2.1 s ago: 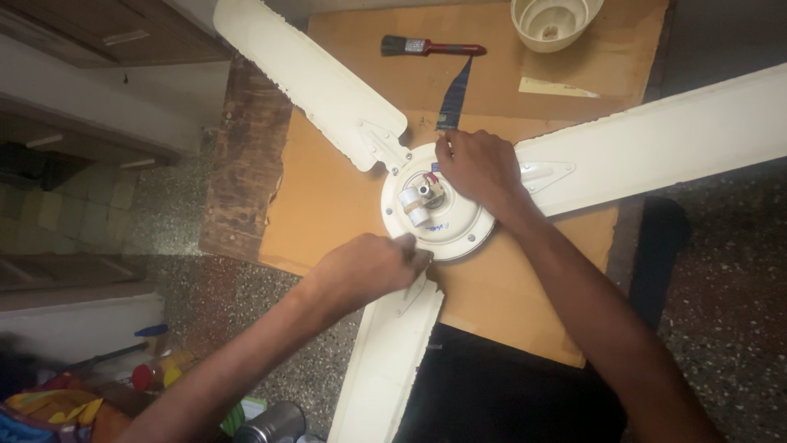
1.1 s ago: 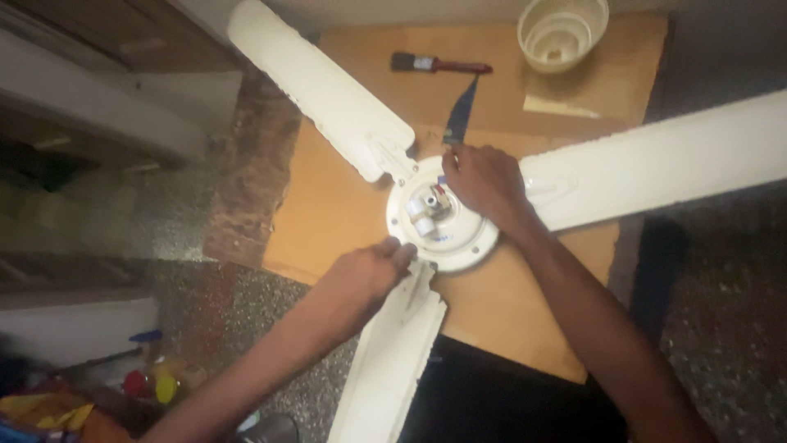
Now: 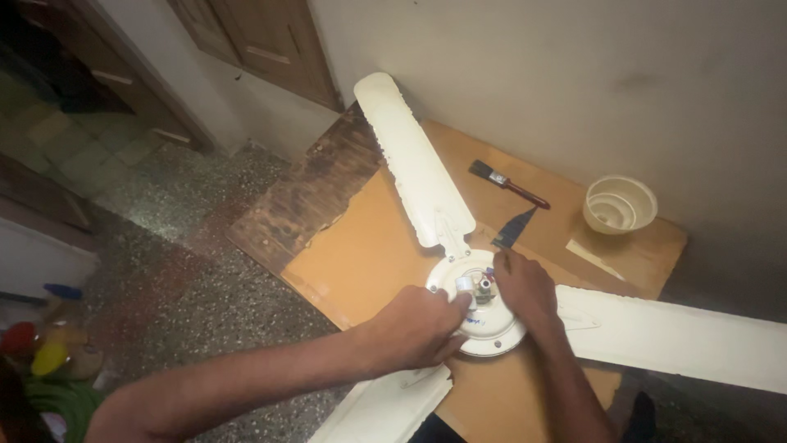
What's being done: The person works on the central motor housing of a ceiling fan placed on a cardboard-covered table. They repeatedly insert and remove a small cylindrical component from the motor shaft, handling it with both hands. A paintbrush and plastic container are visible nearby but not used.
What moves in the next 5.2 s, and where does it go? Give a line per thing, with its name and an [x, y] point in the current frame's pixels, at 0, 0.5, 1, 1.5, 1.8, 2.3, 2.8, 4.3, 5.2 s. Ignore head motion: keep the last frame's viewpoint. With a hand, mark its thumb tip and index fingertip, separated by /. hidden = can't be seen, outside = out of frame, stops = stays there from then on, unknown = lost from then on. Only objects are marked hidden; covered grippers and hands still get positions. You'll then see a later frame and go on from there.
left hand: [458, 338]/[459, 306] [456, 314]/[440, 308] [443, 317]/[438, 315] [449, 319]/[443, 313] [437, 345]/[456, 335] [452, 327]/[460, 313] [450, 305]/[428, 301] [439, 329]/[434, 322] [429, 329]/[456, 316]

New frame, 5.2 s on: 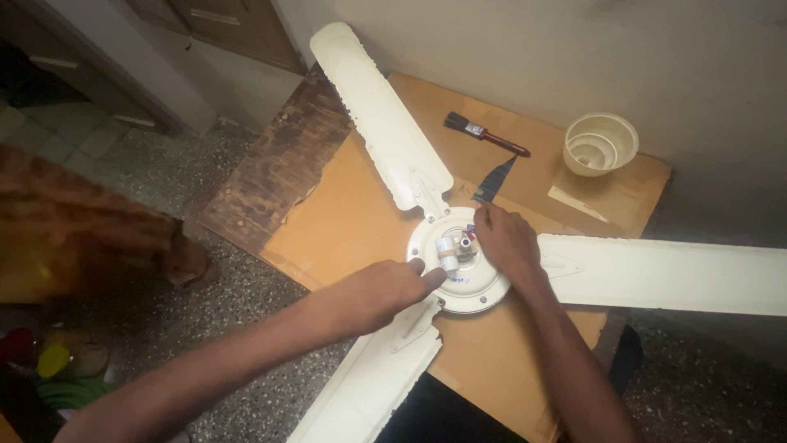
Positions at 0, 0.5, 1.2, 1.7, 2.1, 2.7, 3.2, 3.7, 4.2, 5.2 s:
left hand: [412, 292]/[440, 276] [416, 296]/[428, 272] [446, 303]/[445, 280] [425, 301]/[418, 292] [437, 293]/[441, 260] [440, 276]/[429, 255] [437, 260]/[418, 268] [434, 284]/[435, 273] [430, 300]/[431, 293] [428, 287]/[421, 267]

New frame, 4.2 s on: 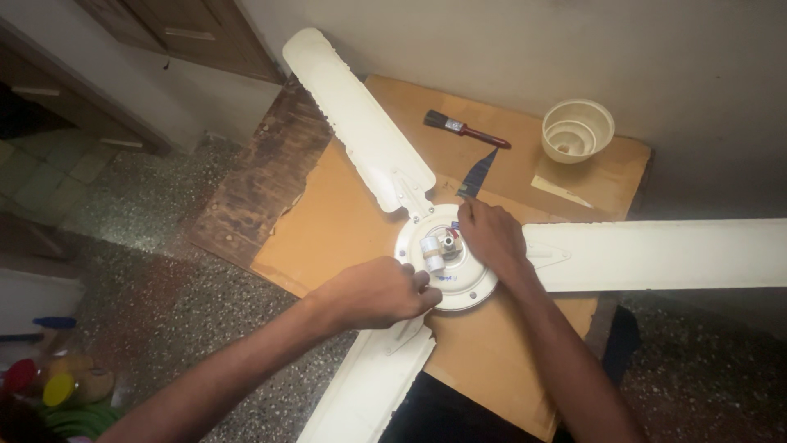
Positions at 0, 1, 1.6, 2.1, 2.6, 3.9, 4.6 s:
left hand: [419, 301]/[419, 294] [415, 289]/[407, 269] [420, 291]/[413, 255] [415, 259]/[400, 259] [411, 264]/[399, 265] [398, 284]/[389, 281] [407, 271]/[394, 275]

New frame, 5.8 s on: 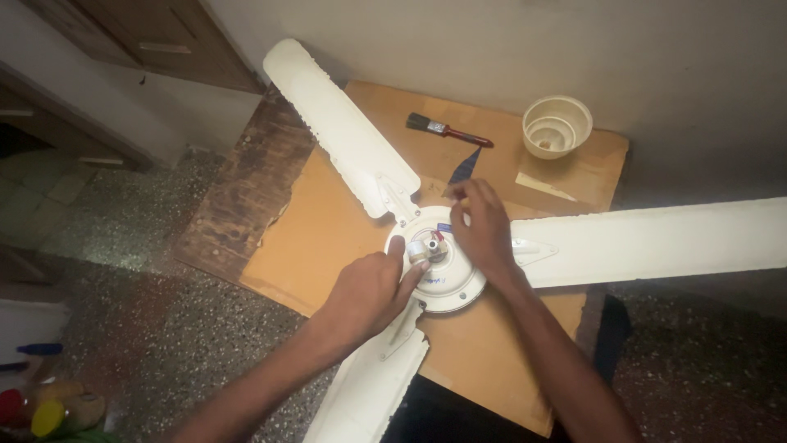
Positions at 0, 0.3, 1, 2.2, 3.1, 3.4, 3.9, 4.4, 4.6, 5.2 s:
left hand: [422, 267]/[398, 251] [424, 259]/[393, 245] [373, 258]/[372, 268] [388, 281]/[398, 262] [398, 245]/[409, 239] [396, 234]/[404, 228] [402, 234]/[413, 242] stops
right hand: [458, 204]/[452, 192] [449, 268]/[442, 256] [405, 308]/[403, 289] [386, 311]/[394, 283] [423, 306]/[442, 267] [420, 342]/[398, 335] [408, 318]/[402, 297] [385, 318]/[359, 312] [417, 313]/[425, 280] [407, 304]/[443, 284]

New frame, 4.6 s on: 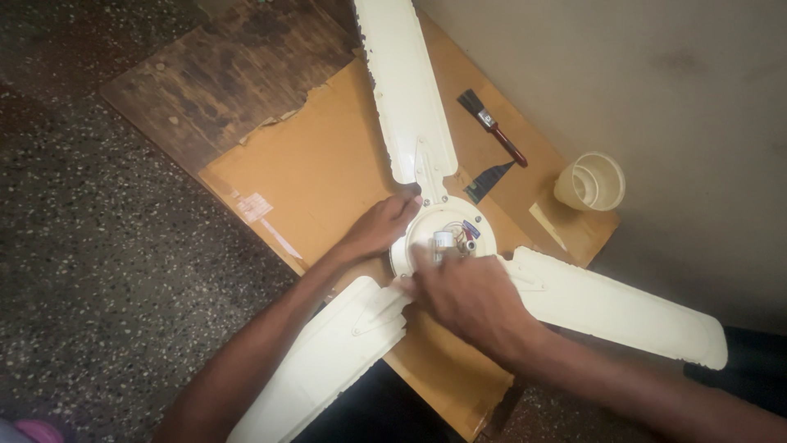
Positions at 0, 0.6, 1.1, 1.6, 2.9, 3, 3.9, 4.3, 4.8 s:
left hand: [418, 201]/[415, 206] [420, 199]/[417, 208] [420, 198]/[418, 197] [418, 198]/[417, 192] [419, 200]/[416, 191] [417, 197]/[417, 187] [419, 199]/[416, 193] [418, 199]/[418, 193] [417, 200]/[413, 206]
right hand: [421, 293]/[436, 262] [417, 280]/[453, 275] [413, 279]/[449, 270] [439, 300]/[393, 276] [418, 262]/[455, 293] [419, 257]/[451, 287] [420, 262]/[453, 294] [420, 291]/[395, 274] [420, 280]/[437, 272]

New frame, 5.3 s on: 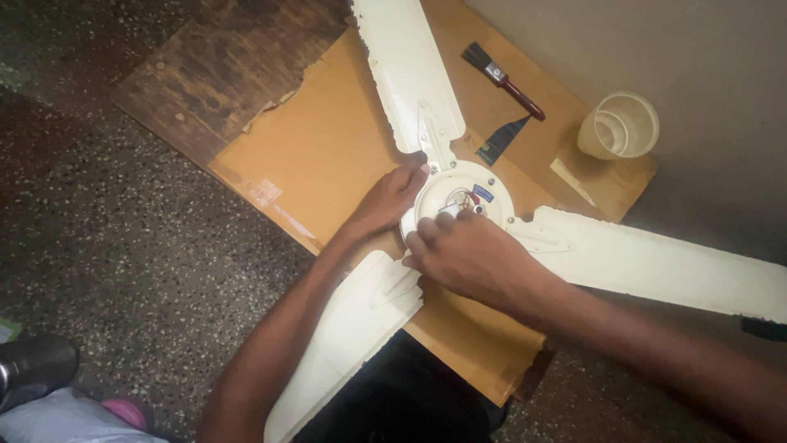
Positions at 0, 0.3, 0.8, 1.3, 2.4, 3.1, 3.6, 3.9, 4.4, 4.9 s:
right hand: [415, 264]/[431, 239] [438, 268]/[400, 264] [423, 245]/[450, 242] [423, 296]/[402, 287] [409, 263]/[445, 258] [405, 265]/[426, 237] [421, 282]/[406, 270] [397, 265]/[420, 234] [425, 286]/[407, 276] [444, 258]/[438, 235]

